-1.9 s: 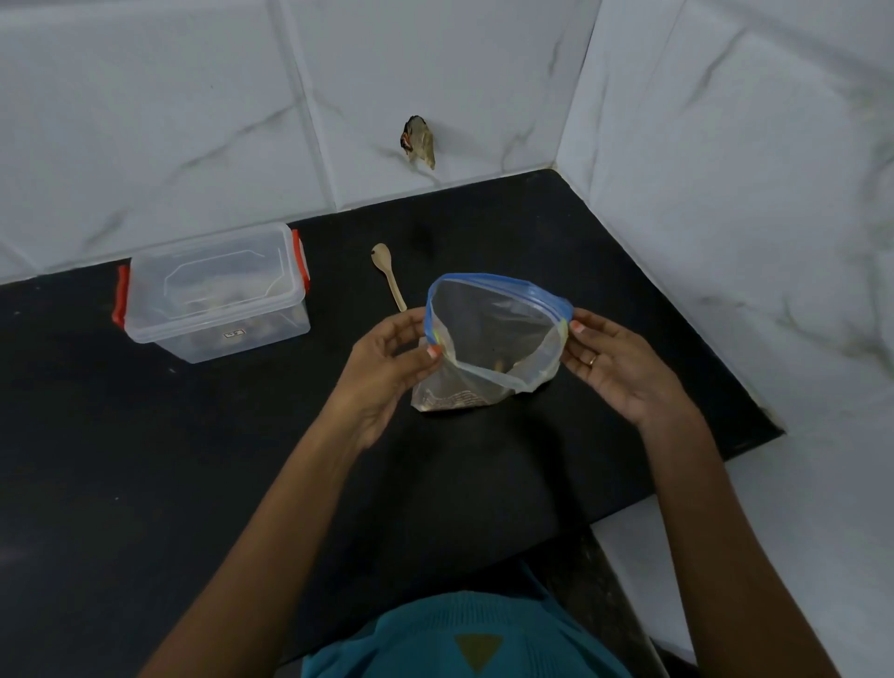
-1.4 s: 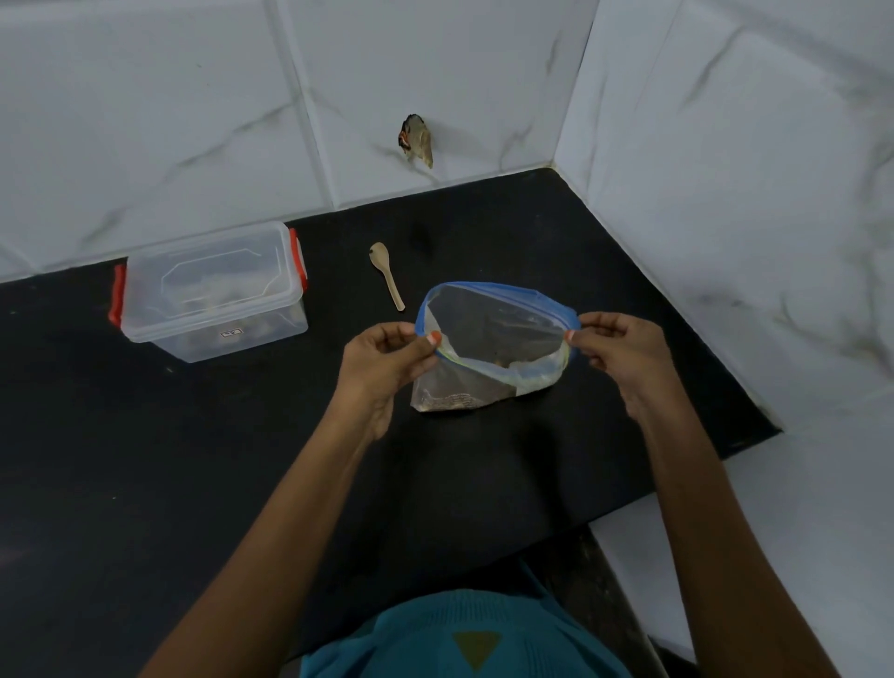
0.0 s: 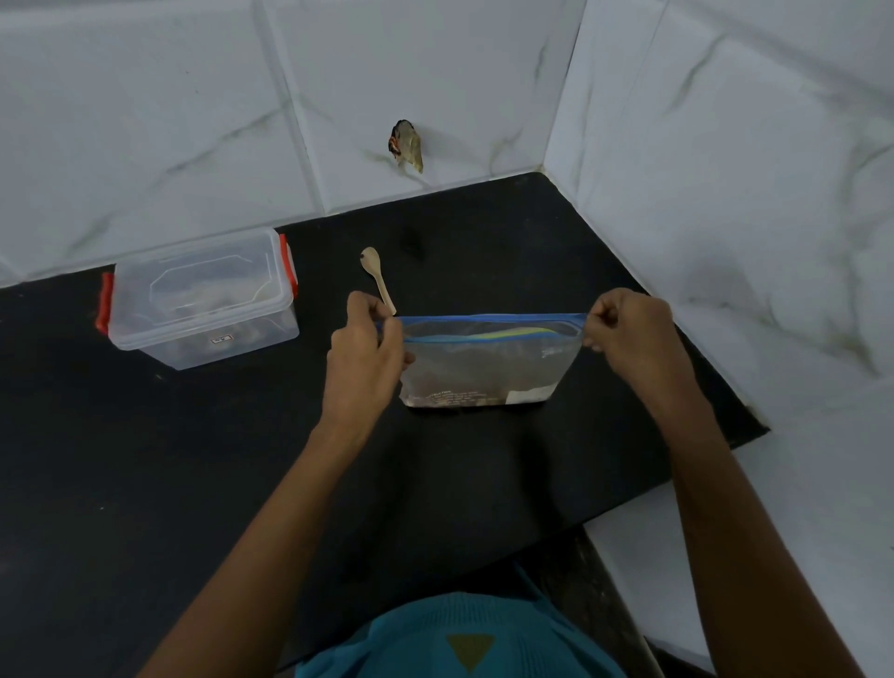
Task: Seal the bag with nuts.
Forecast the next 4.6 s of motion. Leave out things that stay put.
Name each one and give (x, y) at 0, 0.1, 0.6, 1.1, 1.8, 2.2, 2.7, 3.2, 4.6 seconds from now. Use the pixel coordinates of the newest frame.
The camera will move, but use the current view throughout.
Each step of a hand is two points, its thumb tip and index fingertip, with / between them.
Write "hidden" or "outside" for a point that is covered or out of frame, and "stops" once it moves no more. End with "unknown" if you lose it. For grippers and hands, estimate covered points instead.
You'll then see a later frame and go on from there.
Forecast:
clear zip bag of nuts with blue seal: (486, 361) (485, 358) (482, 348) (489, 341) (486, 348) (486, 348) (485, 348) (484, 350) (478, 334)
left hand: (389, 307)/(387, 303) (389, 307)/(387, 301) (399, 322)/(400, 299) (397, 313)/(409, 299) (395, 319)/(410, 301) (397, 322)/(399, 302) (389, 321)/(388, 310) (416, 323)/(407, 318) (390, 293)/(390, 285)
right hand: (589, 318)/(587, 320) (587, 312)/(587, 312) (574, 316)/(576, 284) (603, 282)/(587, 293) (579, 313)/(579, 292) (589, 306)/(586, 290) (589, 307)/(586, 293) (591, 305)/(585, 289) (585, 288)/(580, 279)

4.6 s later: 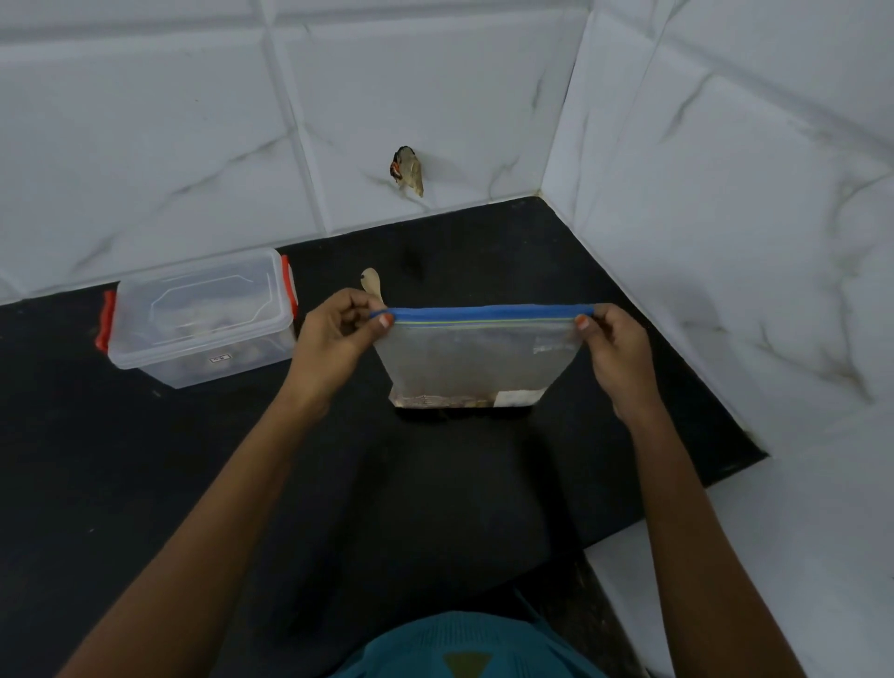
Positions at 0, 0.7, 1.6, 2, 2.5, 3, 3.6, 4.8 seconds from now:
clear zip bag of nuts with blue seal: (475, 356) (468, 368) (467, 369) (467, 371) (484, 373) (481, 373) (482, 372) (475, 367)
left hand: (388, 315)/(389, 308) (555, 320)/(554, 295) (560, 317)/(562, 307) (560, 318)/(561, 310) (541, 318)/(537, 308) (533, 328)/(534, 315) (518, 318)/(519, 308) (451, 330)/(452, 325)
right hand: (582, 312)/(576, 303) (574, 331)/(571, 323) (578, 335)/(578, 316) (575, 330)/(572, 316) (578, 339)/(576, 323) (565, 331)/(567, 313) (545, 336)/(542, 318) (500, 339)/(507, 309)

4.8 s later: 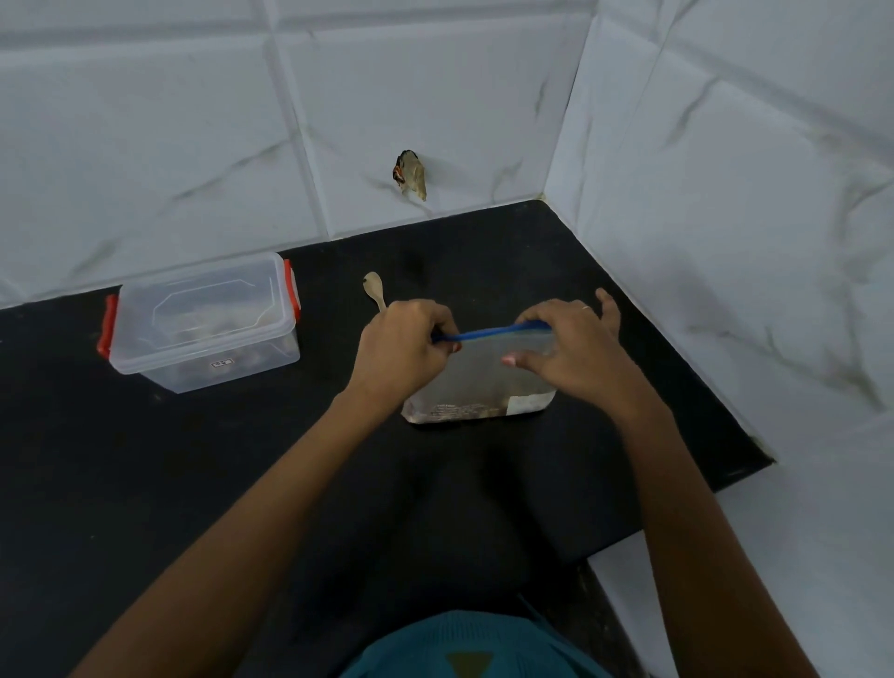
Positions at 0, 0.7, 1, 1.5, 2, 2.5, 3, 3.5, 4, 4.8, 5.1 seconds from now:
clear zip bag of nuts with blue seal: (479, 373) (477, 378) (479, 374) (481, 373) (482, 372) (477, 364) (480, 376) (472, 388) (479, 392) (479, 413) (490, 426)
left hand: (455, 335)/(456, 331) (435, 351)/(434, 342) (441, 343)/(439, 335) (411, 338)/(408, 324) (414, 340)/(413, 320) (392, 332)/(398, 317) (466, 326)/(467, 318) (473, 343)/(467, 351) (465, 352)/(471, 347) (466, 378)/(466, 361) (456, 378)/(459, 374)
right hand: (504, 345)/(511, 315) (485, 335)/(481, 324) (464, 341)/(457, 305) (459, 332)/(448, 320) (436, 330)/(424, 323) (481, 327)/(468, 301) (490, 355)/(491, 339) (496, 366)/(486, 352) (499, 359)/(488, 353) (500, 384)/(492, 376) (499, 390)/(493, 384)

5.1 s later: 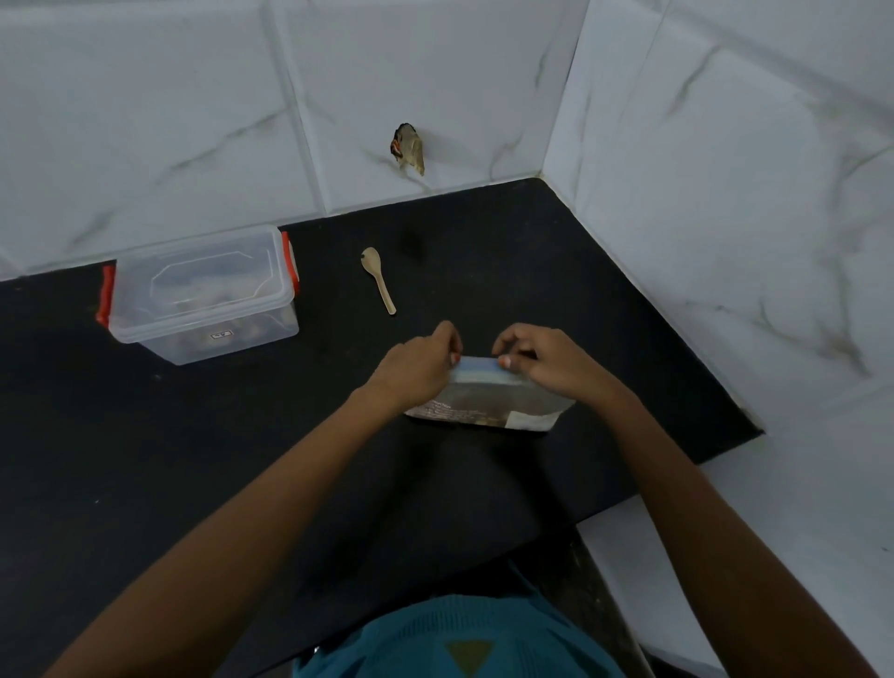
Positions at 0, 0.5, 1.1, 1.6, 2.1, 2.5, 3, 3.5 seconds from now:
clear zip bag of nuts with blue seal: (487, 394) (481, 404) (485, 418) (480, 422) (480, 421) (479, 424) (476, 317) (456, 266)
left hand: (454, 348)/(457, 344) (476, 378)/(463, 383) (455, 382)/(457, 380) (467, 399)/(459, 397) (472, 388)/(463, 372) (470, 391)/(443, 381) (442, 292)/(419, 293) (448, 253)/(429, 238)
right hand: (497, 359)/(491, 353) (496, 383)/(492, 377) (484, 404)/(492, 398) (491, 406)/(489, 407) (490, 401)/(492, 401) (480, 419)/(495, 413) (485, 317)/(489, 317) (464, 271)/(460, 277)

